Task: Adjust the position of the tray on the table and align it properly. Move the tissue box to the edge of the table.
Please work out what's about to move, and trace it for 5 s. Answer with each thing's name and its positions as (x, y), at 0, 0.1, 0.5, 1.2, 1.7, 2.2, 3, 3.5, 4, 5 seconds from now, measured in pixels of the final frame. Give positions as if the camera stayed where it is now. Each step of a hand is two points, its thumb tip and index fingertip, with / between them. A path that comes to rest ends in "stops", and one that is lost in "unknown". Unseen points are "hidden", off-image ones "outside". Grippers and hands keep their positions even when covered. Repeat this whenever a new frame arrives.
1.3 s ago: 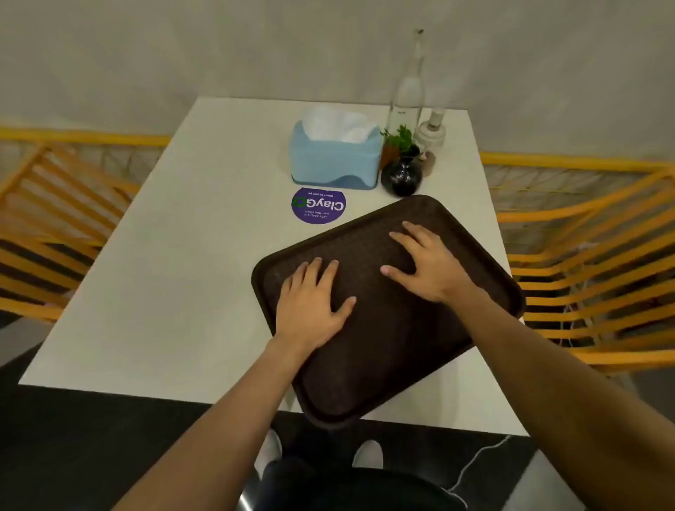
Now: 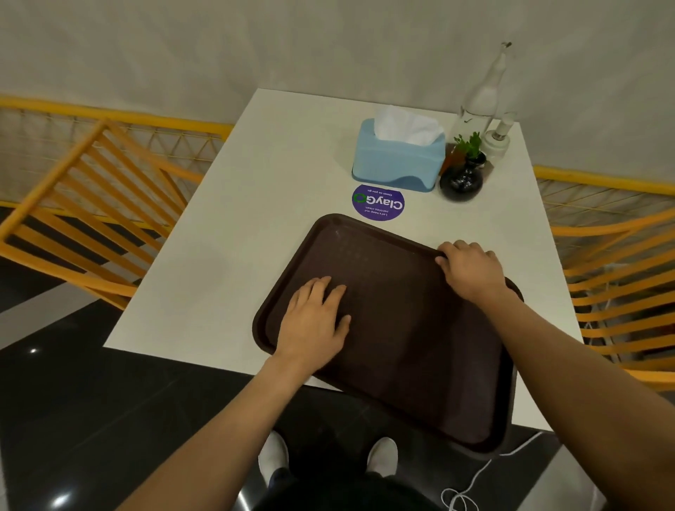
dark brown tray: (392, 325) (391, 325) (352, 319) (298, 298) (283, 273) (280, 252) (278, 249) (277, 252) (276, 253) (272, 228)
left hand: (349, 315)/(341, 286) (337, 328)/(329, 301) (265, 311)/(238, 284) (203, 281)/(205, 262) (194, 249)/(195, 228) (197, 225)/(196, 204) (211, 235)/(199, 203) (209, 237)/(196, 206) (209, 237)/(197, 207) (373, 157)/(345, 126)
right hand: (441, 257)/(444, 251) (443, 258)/(449, 258) (415, 279)/(427, 277) (361, 290)/(373, 288) (330, 267)/(349, 244) (311, 243)/(341, 220) (307, 246)/(343, 226) (308, 248)/(340, 227) (308, 248)/(340, 227) (421, 166)/(442, 147)

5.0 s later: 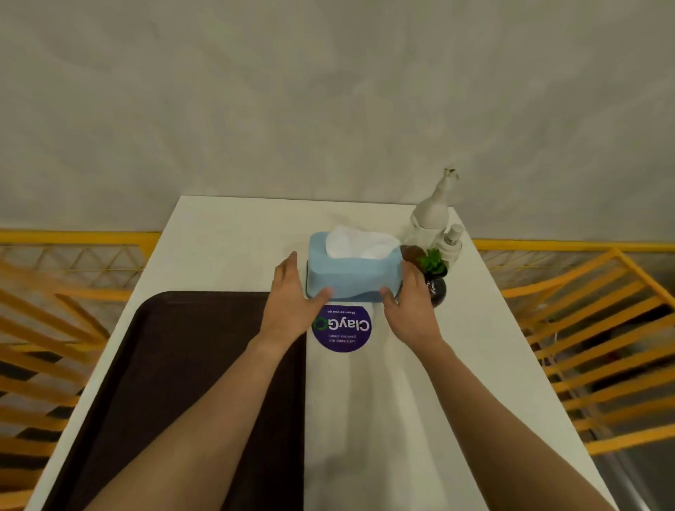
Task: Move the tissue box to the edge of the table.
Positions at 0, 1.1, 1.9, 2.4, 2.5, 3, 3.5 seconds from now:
light blue tissue box: (354, 266) (302, 244) (209, 232) (203, 221) (204, 217) (209, 198) (216, 196)
left hand: (333, 289)/(293, 252) (280, 255)/(261, 236) (177, 239)/(162, 218) (170, 229)/(161, 212) (171, 225)/(161, 209) (178, 211)/(163, 189) (172, 215)/(171, 205)
right hand: (385, 288)/(402, 263) (325, 258)/(342, 241) (230, 244)/(255, 227) (222, 231)/(244, 215) (225, 227)/(244, 212) (228, 210)/(246, 201) (231, 212)/(249, 204)

